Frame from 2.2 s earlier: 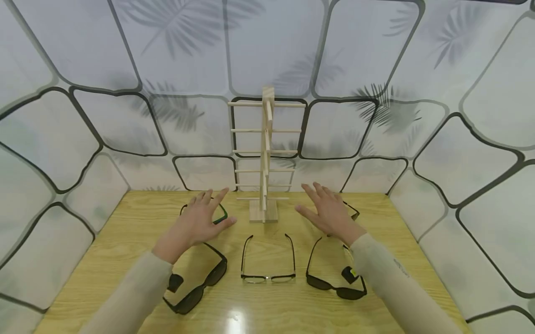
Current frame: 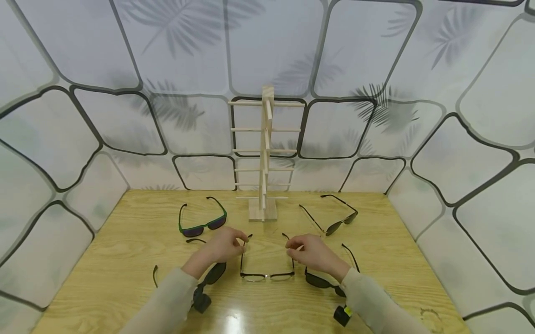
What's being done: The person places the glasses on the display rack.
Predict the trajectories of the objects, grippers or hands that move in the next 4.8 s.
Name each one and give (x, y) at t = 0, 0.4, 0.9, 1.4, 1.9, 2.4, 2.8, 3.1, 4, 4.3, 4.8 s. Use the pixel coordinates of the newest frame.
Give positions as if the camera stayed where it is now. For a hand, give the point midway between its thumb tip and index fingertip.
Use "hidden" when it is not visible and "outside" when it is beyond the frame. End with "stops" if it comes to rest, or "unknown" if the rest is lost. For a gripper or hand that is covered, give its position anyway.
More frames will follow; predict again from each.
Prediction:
black half-rim clear eyeglasses: (267, 276) (268, 276) (267, 275) (267, 271) (266, 260) (265, 250) (264, 241) (264, 235) (265, 215) (266, 210) (265, 206)
left hand: (247, 245) (246, 249) (245, 249) (244, 245) (243, 235) (242, 231) (241, 223) (242, 216) (240, 196) (241, 193) (240, 189)
right hand: (286, 250) (286, 250) (285, 252) (287, 246) (288, 234) (287, 225) (287, 218) (287, 211) (286, 196) (287, 193) (286, 189)

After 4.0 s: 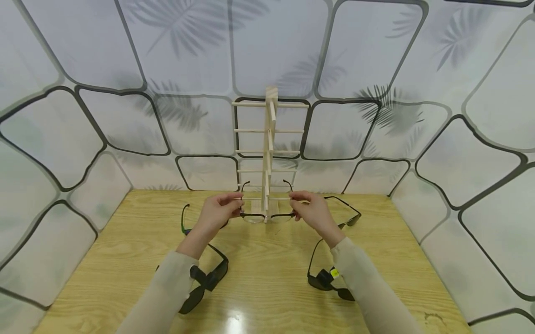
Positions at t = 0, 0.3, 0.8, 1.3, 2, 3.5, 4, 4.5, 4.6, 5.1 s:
left hand: (243, 197) (244, 194) (243, 190) (242, 191) (243, 190) (240, 206) (257, 219) (279, 233) (283, 235) (304, 248)
right hand: (289, 197) (290, 194) (289, 190) (288, 190) (287, 190) (306, 197) (324, 212) (347, 228) (350, 231) (360, 246)

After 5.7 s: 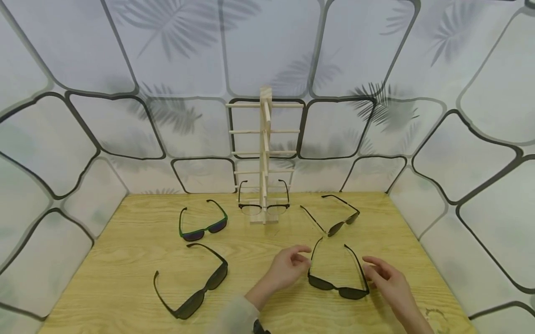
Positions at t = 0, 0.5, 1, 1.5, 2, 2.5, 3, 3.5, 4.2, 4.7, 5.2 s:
black sunglasses with thin arms: (337, 288) (336, 288) (337, 288) (337, 287) (338, 284) (335, 273) (325, 256) (310, 243) (287, 229) (275, 220) (266, 209)
left hand: (312, 256) (316, 262) (316, 263) (315, 263) (315, 261) (312, 248) (300, 232) (284, 220) (258, 208) (246, 201) (239, 191)
right hand: (362, 260) (360, 266) (361, 267) (359, 268) (360, 265) (360, 250) (350, 231) (335, 219) (311, 203) (300, 194) (294, 183)

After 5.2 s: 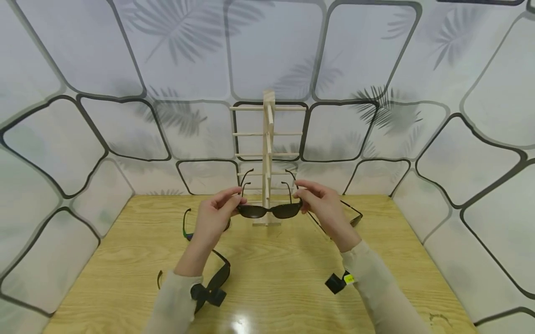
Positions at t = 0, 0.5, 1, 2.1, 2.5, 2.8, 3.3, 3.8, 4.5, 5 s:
black sunglasses with thin arms: (268, 210) (267, 203) (267, 199) (268, 193) stops
left hand: (242, 192) (242, 186) (242, 182) (243, 178) (243, 179) (243, 179) (243, 179) (241, 179) (227, 191) (202, 219)
right hand: (296, 185) (294, 183) (294, 181) (291, 177) (291, 177) (291, 177) (291, 177) (293, 176) (296, 179) (272, 203)

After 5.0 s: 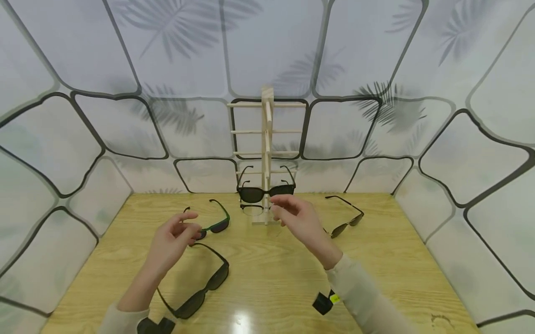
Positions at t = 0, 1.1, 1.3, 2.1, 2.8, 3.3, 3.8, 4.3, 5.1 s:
thick-framed black sunglasses: (206, 289) (206, 289) (206, 289) (206, 289) (205, 289) (198, 285) (194, 276) (199, 257) (216, 228)
left hand: (199, 219) (153, 277) (157, 284) (165, 289) (162, 291) (158, 282) (152, 268) (155, 249) (173, 213)
right hand: (271, 204) (225, 240) (223, 244) (218, 254) (217, 255) (213, 248) (211, 238) (222, 223) (247, 198)

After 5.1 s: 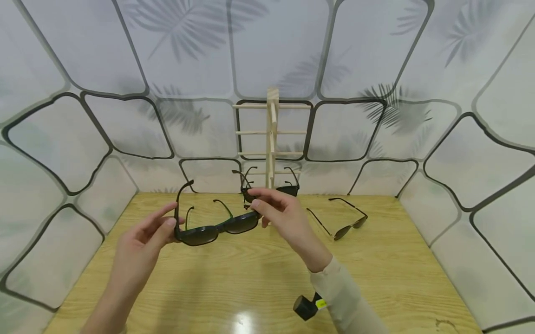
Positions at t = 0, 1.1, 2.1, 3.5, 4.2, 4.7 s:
thick-framed black sunglasses: (220, 227) (248, 204) (267, 186) (273, 172) stops
left hand: (178, 212) (210, 182) (230, 169) (241, 159) stops
right hand: (251, 198) (285, 181) (303, 171) (306, 160) stops

